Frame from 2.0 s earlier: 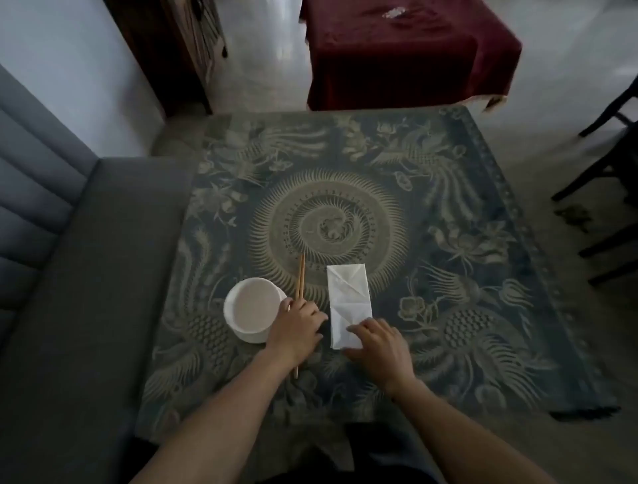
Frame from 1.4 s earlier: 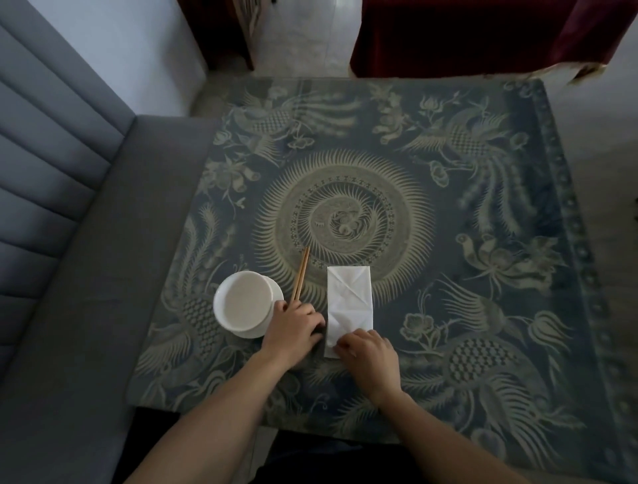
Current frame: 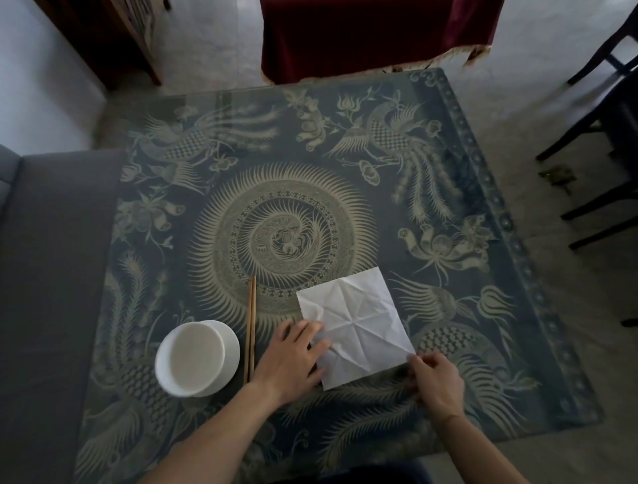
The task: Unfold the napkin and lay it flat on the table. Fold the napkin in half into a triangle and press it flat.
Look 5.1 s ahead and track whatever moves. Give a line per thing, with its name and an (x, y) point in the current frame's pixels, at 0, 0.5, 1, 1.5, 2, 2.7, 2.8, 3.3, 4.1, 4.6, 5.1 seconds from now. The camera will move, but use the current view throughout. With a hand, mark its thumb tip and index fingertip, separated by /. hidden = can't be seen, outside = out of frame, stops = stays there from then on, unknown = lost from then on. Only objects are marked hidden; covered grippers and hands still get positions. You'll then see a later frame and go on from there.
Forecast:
white paper napkin: (354, 325) (353, 327) (354, 326) (354, 329) (353, 327) (352, 326) (354, 322) (347, 324) (336, 330) (341, 338) (346, 338)
left hand: (324, 367)/(324, 341) (305, 298)/(298, 283) (307, 291)/(305, 291) (321, 294)/(324, 274) (322, 334)/(330, 315) (321, 357)/(330, 335) (319, 368)/(329, 344) (344, 362)/(343, 321) (294, 322)/(302, 330) (290, 297)/(287, 293) (296, 302)/(295, 296)
right hand: (413, 354)/(414, 362) (370, 284)/(366, 258) (374, 281)/(373, 272) (381, 278)/(375, 264) (375, 285)/(380, 275) (374, 273)/(370, 266) (372, 268)/(366, 263) (361, 281)/(355, 276) (332, 355)/(327, 349) (383, 335)/(381, 330) (404, 339)/(404, 330)

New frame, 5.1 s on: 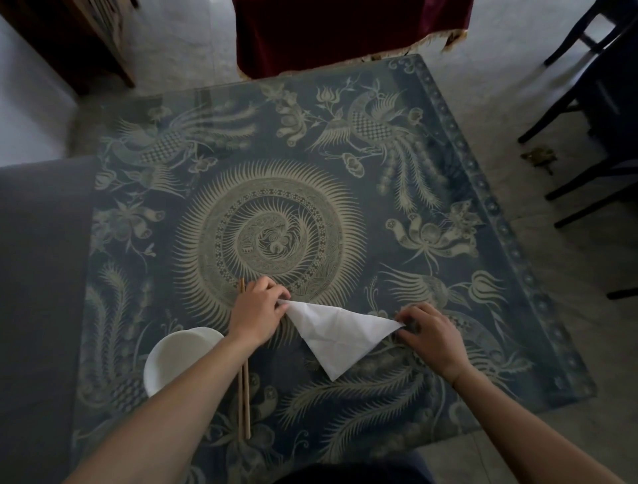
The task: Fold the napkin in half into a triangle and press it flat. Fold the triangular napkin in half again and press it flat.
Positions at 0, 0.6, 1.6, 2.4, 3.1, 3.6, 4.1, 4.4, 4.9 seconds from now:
white paper napkin: (340, 334) (339, 332) (336, 331) (329, 330) stops
left hand: (287, 301)/(286, 295) (281, 303)/(283, 294) (322, 347)/(320, 306) (302, 335)/(308, 307) (293, 412)/(310, 373) (294, 409)/(307, 371) (295, 410)/(311, 374) (299, 411)/(318, 369) (301, 411)/(318, 369)
right hand: (398, 331)/(398, 322) (425, 326)/(419, 310) (333, 350)/(354, 308) (341, 365)/(343, 327) (341, 395)/(333, 361) (338, 390)/(334, 362) (335, 373)/(334, 352) (334, 368)/(330, 341) (324, 347)/(352, 303)

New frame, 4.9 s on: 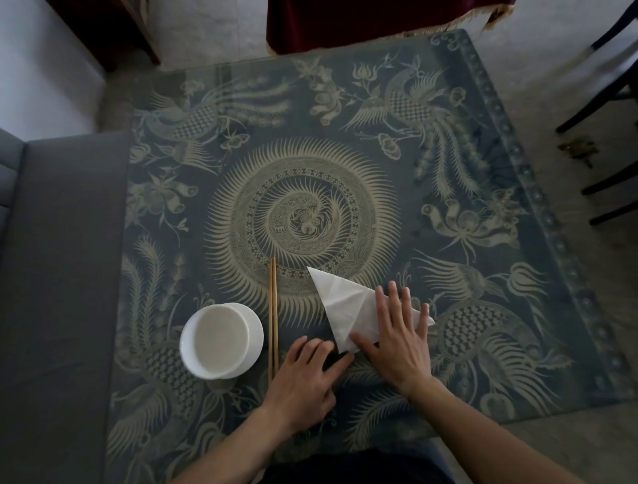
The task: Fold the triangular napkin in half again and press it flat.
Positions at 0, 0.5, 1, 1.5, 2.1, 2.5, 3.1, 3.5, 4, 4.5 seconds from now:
left hand: (329, 391)/(347, 351) (328, 390)/(347, 352) (329, 392)/(344, 353) (328, 392)/(345, 352) (326, 388)/(342, 360) (344, 332)/(353, 301) (337, 318)/(340, 286) (335, 318)/(340, 286) (338, 315)/(341, 283) (326, 301)/(322, 270)
right hand: (355, 330)/(384, 288) (357, 343)/(362, 300) (345, 352)/(341, 347) (354, 353)/(351, 349) (354, 347)/(350, 340) (356, 353)/(350, 337) (362, 339)/(355, 315) (367, 330)/(381, 295) (382, 324)/(397, 289) (375, 325)/(396, 288)

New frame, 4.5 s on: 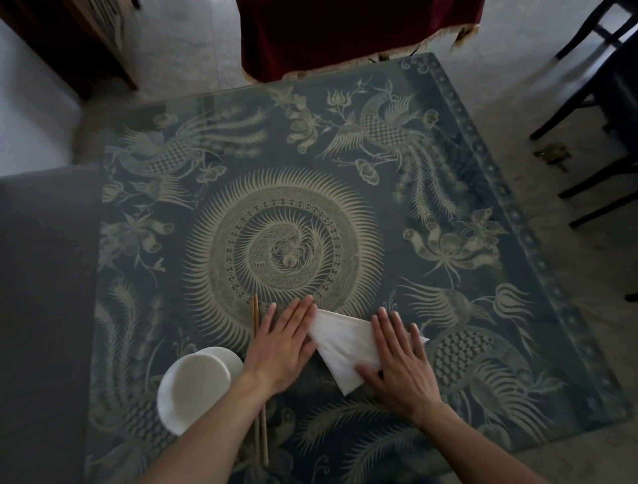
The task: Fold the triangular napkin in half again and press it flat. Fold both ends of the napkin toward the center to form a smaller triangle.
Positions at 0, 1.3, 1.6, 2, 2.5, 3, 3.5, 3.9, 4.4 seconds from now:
white paper napkin: (350, 346) (348, 351) (337, 346) (339, 347) (333, 341) (339, 346) (342, 352) stops
left hand: (312, 338)/(306, 304) (318, 315)/(319, 313) (319, 298)/(320, 299) (327, 326)/(333, 318) (350, 365)/(353, 356) (361, 382)/(365, 374) (373, 394)/(371, 388) (366, 398)/(375, 381) (341, 385)/(336, 350)
right hand: (364, 360)/(383, 318) (383, 378)/(364, 336) (357, 369)/(354, 333) (366, 387)/(364, 352) (369, 399)/(362, 370) (393, 420)/(374, 385) (409, 434)/(377, 395) (414, 433)/(379, 401) (356, 375)/(356, 333)

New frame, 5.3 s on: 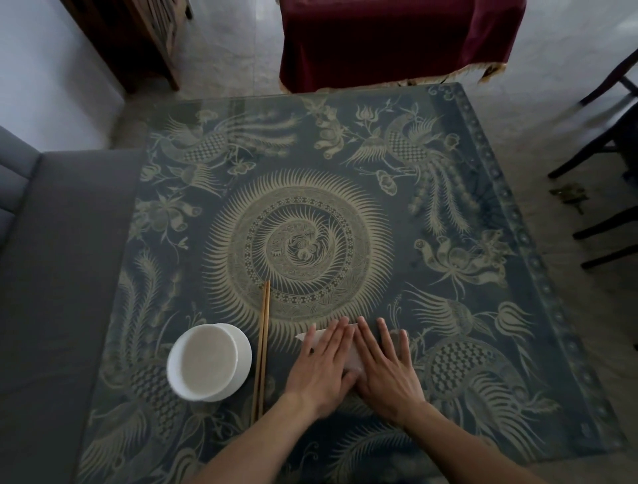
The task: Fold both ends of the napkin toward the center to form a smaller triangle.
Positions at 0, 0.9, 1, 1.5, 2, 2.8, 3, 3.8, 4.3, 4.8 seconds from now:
white paper napkin: (351, 351) (324, 346) (325, 348) (352, 361) (349, 366) (342, 340) (342, 339) (340, 343) (341, 343) (356, 320)
left hand: (359, 366)/(350, 324) (324, 387)/(312, 347) (321, 388)/(311, 348) (334, 381)/(347, 345) (335, 341)/(336, 323) (340, 322)/(344, 310) (334, 314)/(338, 311) (317, 338)/(324, 336) (333, 324)/(331, 320) (358, 349)/(359, 314)
right hand: (349, 372)/(360, 330) (363, 403)/(367, 359) (363, 402)/(366, 356) (364, 346)/(367, 337) (368, 348)/(369, 346) (365, 333)/(370, 331) (366, 330)/(370, 328) (372, 341)/(371, 338) (370, 338)/(375, 340) (370, 338)/(377, 308)

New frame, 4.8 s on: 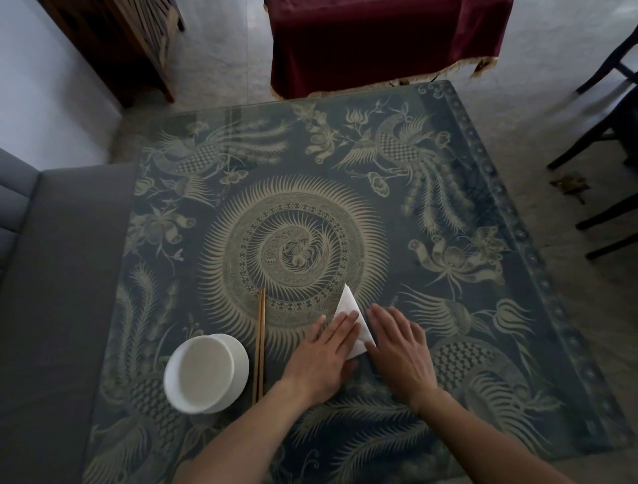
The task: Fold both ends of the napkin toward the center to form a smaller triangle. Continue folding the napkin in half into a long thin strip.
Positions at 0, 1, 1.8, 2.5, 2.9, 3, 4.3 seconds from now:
white paper napkin: (352, 325) (349, 331) (341, 347) (348, 341) (342, 347) (341, 346) (331, 342)
left hand: (355, 354)/(355, 319) (351, 357)/(346, 317) (343, 316)/(362, 291) (334, 339)/(340, 332) (318, 371)/(328, 360) (316, 377)/(327, 360) (349, 386)/(337, 345)
right hand: (367, 343)/(373, 311) (366, 377)/(370, 336) (367, 382)/(361, 343) (369, 376)/(365, 347) (375, 381)/(368, 358) (375, 381)/(367, 353) (351, 387)/(356, 342)

